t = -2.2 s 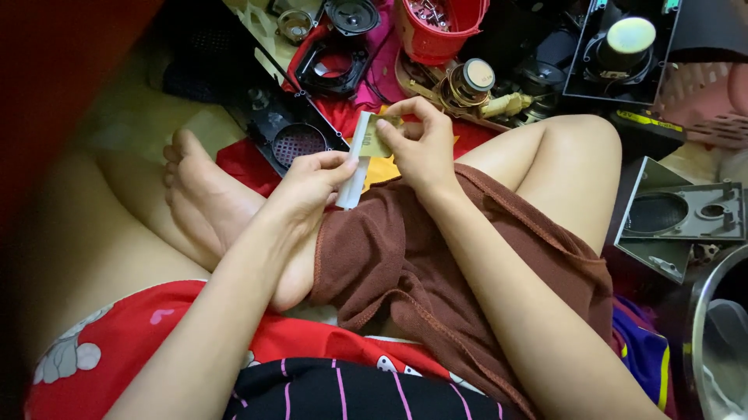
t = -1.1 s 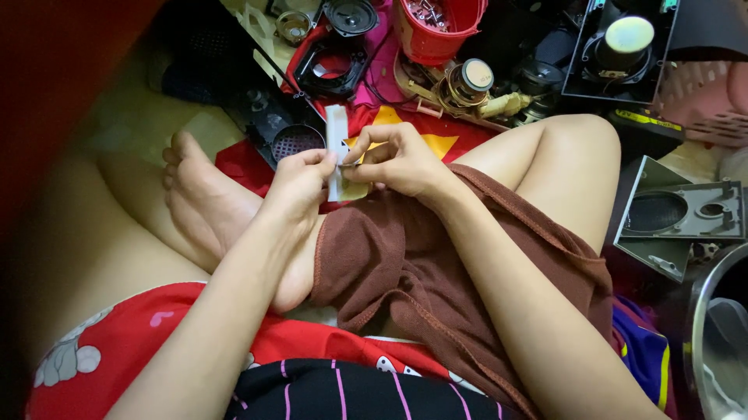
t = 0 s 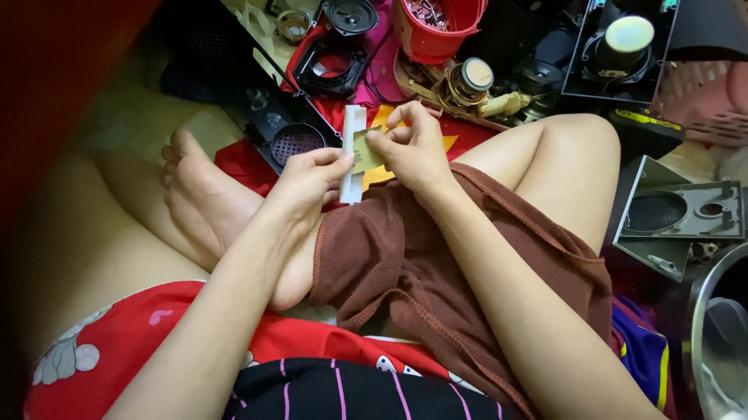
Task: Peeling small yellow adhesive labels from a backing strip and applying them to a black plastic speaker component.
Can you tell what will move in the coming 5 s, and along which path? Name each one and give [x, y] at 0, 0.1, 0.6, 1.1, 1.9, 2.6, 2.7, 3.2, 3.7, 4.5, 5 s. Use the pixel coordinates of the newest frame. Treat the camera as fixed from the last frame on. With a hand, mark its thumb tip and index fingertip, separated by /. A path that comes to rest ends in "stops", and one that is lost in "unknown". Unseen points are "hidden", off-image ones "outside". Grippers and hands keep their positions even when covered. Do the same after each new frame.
white plastic strip: [353, 154] [354, 155] [353, 158] [342, 153] [342, 152] [354, 162] [356, 161] [364, 169] [353, 162] [346, 175] [349, 167]
small yellowish paper piece: [368, 150] [372, 147] [369, 156] [361, 174] [360, 177] [373, 153] [374, 152] [384, 145] [385, 139] [373, 145] [363, 155]
left hand: [352, 153]/[355, 159] [356, 154]/[357, 159] [356, 156]/[358, 162] [345, 147]/[348, 155] [342, 150]/[347, 155] [352, 157]/[355, 164] [359, 156]/[360, 166] [367, 164]/[365, 173] [353, 157]/[357, 168] [348, 154]/[354, 150] [380, 180]/[371, 178]
right hand: [373, 135]/[389, 122] [378, 130]/[394, 121] [366, 142]/[381, 125] [360, 161]/[363, 136] [351, 180]/[354, 141] [364, 148]/[375, 125] [368, 145]/[378, 126] [380, 135]/[393, 122] [386, 129]/[399, 120] [364, 137]/[385, 110] [357, 153]/[368, 135]

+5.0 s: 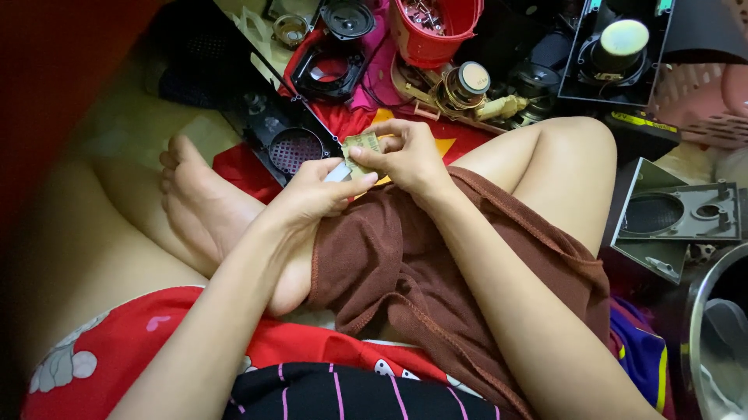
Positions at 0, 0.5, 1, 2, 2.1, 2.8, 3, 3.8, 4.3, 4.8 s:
small yellowish paper piece: [361, 154] [361, 153] [359, 160] [357, 166] [356, 167] [354, 174] [354, 174] [379, 146] [361, 155] [380, 143]
left hand: [378, 178]/[370, 176] [377, 181]/[362, 182] [379, 192]/[365, 183] [380, 201]/[368, 182] [379, 202]/[369, 183] [384, 203]/[373, 181] [384, 203]/[370, 181] [380, 195]/[372, 178] [366, 187]/[363, 180] [356, 145]/[360, 178]
right hand: [356, 152]/[367, 134] [354, 152]/[366, 122] [349, 158]/[354, 138] [349, 160]/[350, 143] [345, 165]/[346, 148] [345, 172]/[344, 154] [344, 174]/[344, 154] [372, 139]/[378, 129] [348, 150]/[354, 138] [370, 132]/[375, 126]

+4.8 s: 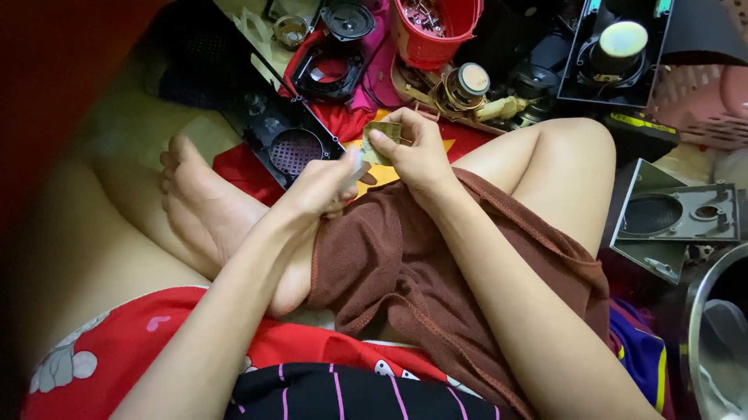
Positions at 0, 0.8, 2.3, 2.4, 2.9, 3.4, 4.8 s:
white plastic strip: [354, 169] [355, 174] [364, 154] [339, 141] [343, 140] [344, 160] [376, 174]
small yellowish paper piece: [380, 142] [379, 136] [413, 118] [411, 120] [363, 161] [369, 144] [368, 148]
left hand: [356, 145]/[360, 177] [359, 163]/[365, 176] [369, 177]/[367, 184] [359, 153]/[363, 176] [349, 139]/[352, 178] [355, 139]/[368, 185] [359, 155]/[363, 177]
right hand: [370, 131]/[375, 126] [366, 128]/[371, 121] [415, 105]/[414, 104] [414, 105]/[414, 102] [357, 139]/[355, 142] [375, 114]/[364, 132] [381, 121]/[376, 146]

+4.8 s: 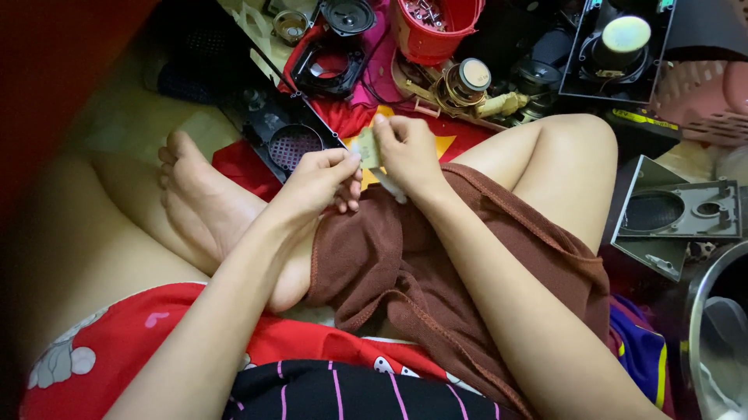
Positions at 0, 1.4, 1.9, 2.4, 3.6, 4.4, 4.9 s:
white plastic strip: [376, 173] [375, 155] [371, 152] [357, 147] [354, 138] [358, 141] [375, 139]
small yellowish paper piece: [368, 147] [391, 134] [386, 140] [371, 149] [360, 165] [362, 170] [382, 144]
left hand: [359, 153]/[363, 176] [375, 152]/[372, 147] [364, 141]/[366, 142] [349, 142]/[356, 144] [341, 142]/[352, 141] [345, 142]/[358, 150] [360, 144]/[370, 157]
right hand: [381, 120]/[376, 144] [388, 123]/[393, 131] [379, 130]/[382, 138] [369, 134]/[372, 148] [351, 154]/[355, 167] [349, 161]/[360, 177] [391, 123]/[386, 137]

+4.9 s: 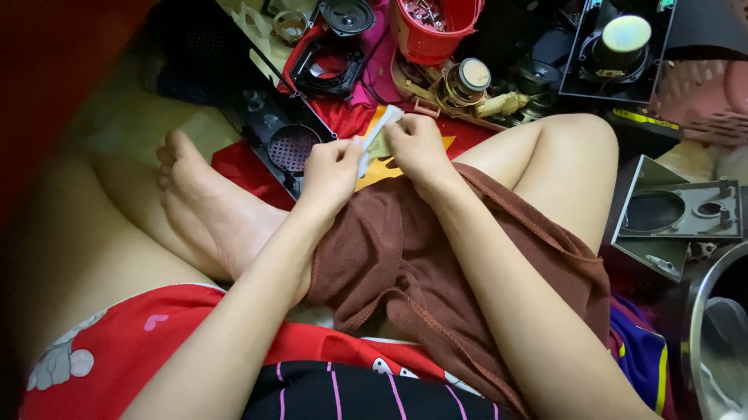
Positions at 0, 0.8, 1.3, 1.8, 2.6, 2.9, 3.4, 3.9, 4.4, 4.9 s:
white plastic strip: [374, 138] [386, 144] [372, 135] [372, 154] [368, 164] [363, 162] [371, 160] [363, 164] [355, 168] [366, 141]
small yellowish paper piece: [381, 142] [414, 122] [405, 115] [392, 124] [396, 129] [397, 123] [406, 127] [391, 136] [367, 149] [394, 134]
left hand: [360, 142]/[370, 155] [372, 147]/[378, 155] [360, 145]/[369, 156] [362, 135]/[375, 154] [368, 145]/[374, 160] [356, 131]/[363, 157] [359, 134]/[364, 162] [354, 136]/[361, 164] [346, 133]/[362, 158] [357, 129]/[367, 158]
right hand: [391, 122]/[385, 136] [438, 105]/[423, 116] [405, 100]/[409, 106] [393, 108]/[393, 116] [393, 117]/[398, 128] [390, 124]/[402, 132] [404, 118]/[405, 112] [386, 132]/[382, 123] [353, 149]/[359, 134] [393, 119]/[395, 112]

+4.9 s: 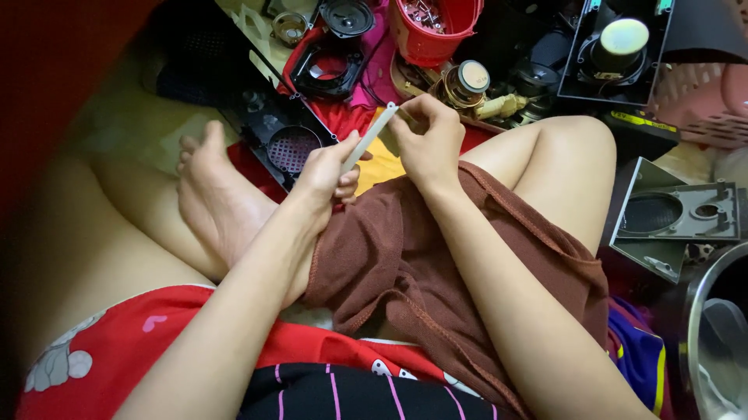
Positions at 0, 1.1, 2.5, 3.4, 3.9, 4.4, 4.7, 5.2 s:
white plastic strip: [366, 140] [344, 142] [341, 135] [360, 121] [362, 133] stops
small yellowish paper piece: [394, 133] [367, 157] [356, 159] [367, 148] [374, 133] stops
left hand: [357, 129]/[367, 157] [325, 126]/[347, 160] [335, 122]/[364, 149] [348, 117]/[377, 169] [384, 139]/[364, 185] stops
right hand: [393, 118]/[395, 111] [343, 159]/[343, 147] [342, 164]/[350, 153] [350, 151]/[364, 140] [362, 137]/[374, 127] [360, 131]/[373, 124] [369, 121]/[382, 124] [369, 123]/[383, 126]

